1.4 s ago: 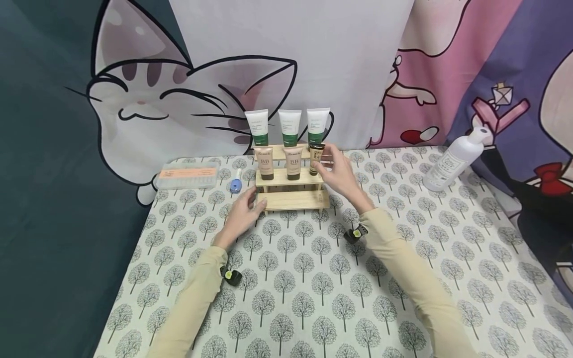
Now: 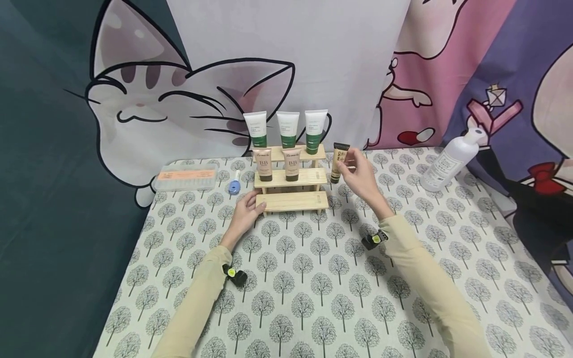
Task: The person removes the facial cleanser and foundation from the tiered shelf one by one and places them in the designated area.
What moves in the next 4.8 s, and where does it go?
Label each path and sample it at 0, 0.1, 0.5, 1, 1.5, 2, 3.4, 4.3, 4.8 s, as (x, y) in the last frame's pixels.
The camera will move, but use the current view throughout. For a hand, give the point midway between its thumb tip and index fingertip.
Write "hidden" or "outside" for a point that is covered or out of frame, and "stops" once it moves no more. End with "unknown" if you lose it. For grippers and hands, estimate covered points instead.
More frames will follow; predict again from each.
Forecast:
small gold and black foundation tube: (338, 162) (340, 165) (341, 178) (336, 188) (334, 193) (335, 196) hidden hidden (337, 198)
beige BB cream tube with black cap: (292, 164) (292, 164) (292, 164) (292, 164) (292, 164) (292, 164) (291, 164) (299, 161) (319, 160)
right hand: (340, 160) (341, 163) (343, 174) (338, 187) (335, 192) (339, 189) (295, 165) (303, 160) (323, 159)

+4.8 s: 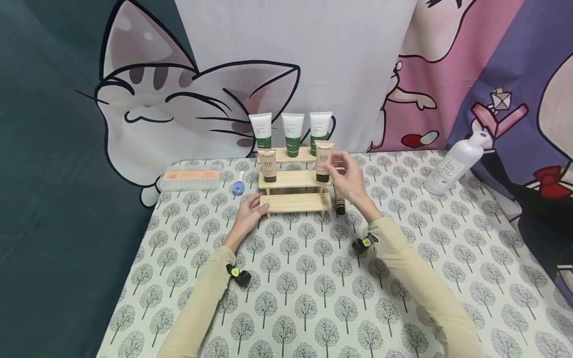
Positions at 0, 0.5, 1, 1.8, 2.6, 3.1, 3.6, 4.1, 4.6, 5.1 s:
beige BB cream tube with black cap: (323, 161) (346, 164) (358, 175) (359, 191) (359, 197) stops
right hand: (327, 161) (350, 163) (363, 175) (364, 190) (363, 196) (352, 180) (314, 164) (285, 162) (274, 165) (270, 166)

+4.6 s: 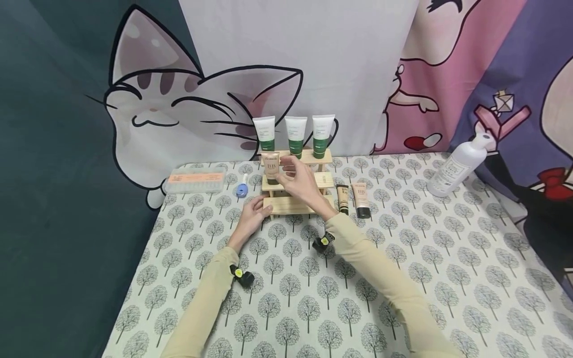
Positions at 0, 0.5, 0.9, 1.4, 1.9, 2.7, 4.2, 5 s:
beige BB cream tube with black cap: (271, 168) (271, 168) (275, 167) (288, 167) (309, 167) (352, 175) (385, 201) (388, 197)
right hand: (277, 167) (273, 168) (277, 166) (290, 166) (312, 167) (353, 174) (387, 196) (384, 182)

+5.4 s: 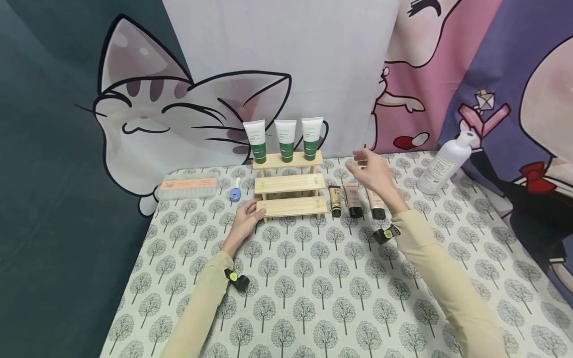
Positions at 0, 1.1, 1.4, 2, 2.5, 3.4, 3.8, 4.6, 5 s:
white and green facial cleanser tube: (312, 137) (311, 138) (311, 138) (333, 129) (335, 149) (330, 170) stops
right hand: (351, 158) (312, 141) (311, 141) (333, 132) (338, 151) (332, 170) (336, 167) (316, 141) (297, 143)

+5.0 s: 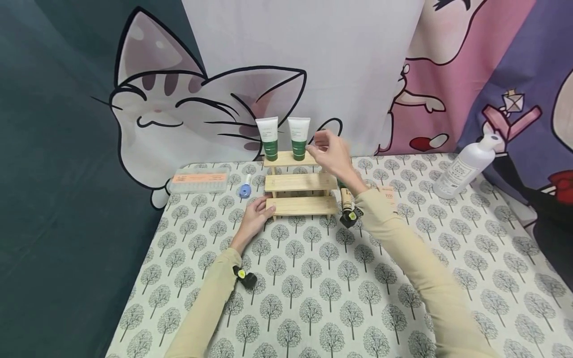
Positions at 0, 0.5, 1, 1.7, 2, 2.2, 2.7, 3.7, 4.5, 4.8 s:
white and green facial cleanser tube: (299, 138) (299, 138) (302, 137) (336, 127) (352, 128) (358, 134) (364, 149) (359, 168) stops
right hand: (310, 141) (301, 142) (303, 140) (338, 131) (353, 132) (361, 137) (367, 153) (363, 171) (353, 145) (342, 140)

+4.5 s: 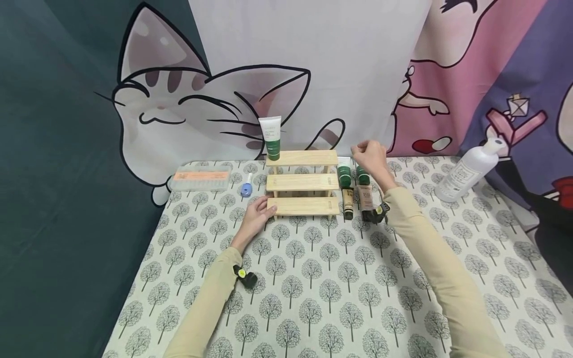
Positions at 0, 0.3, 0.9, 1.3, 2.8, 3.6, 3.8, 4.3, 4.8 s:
white and green facial cleanser tube: (271, 137) (271, 137) (271, 137) (271, 137) (306, 126) (365, 129) (376, 133) (387, 151) (384, 165)
right hand: (356, 146) (345, 141) (314, 135) (297, 137) (307, 130) (368, 132) (380, 137) (392, 153) (390, 166)

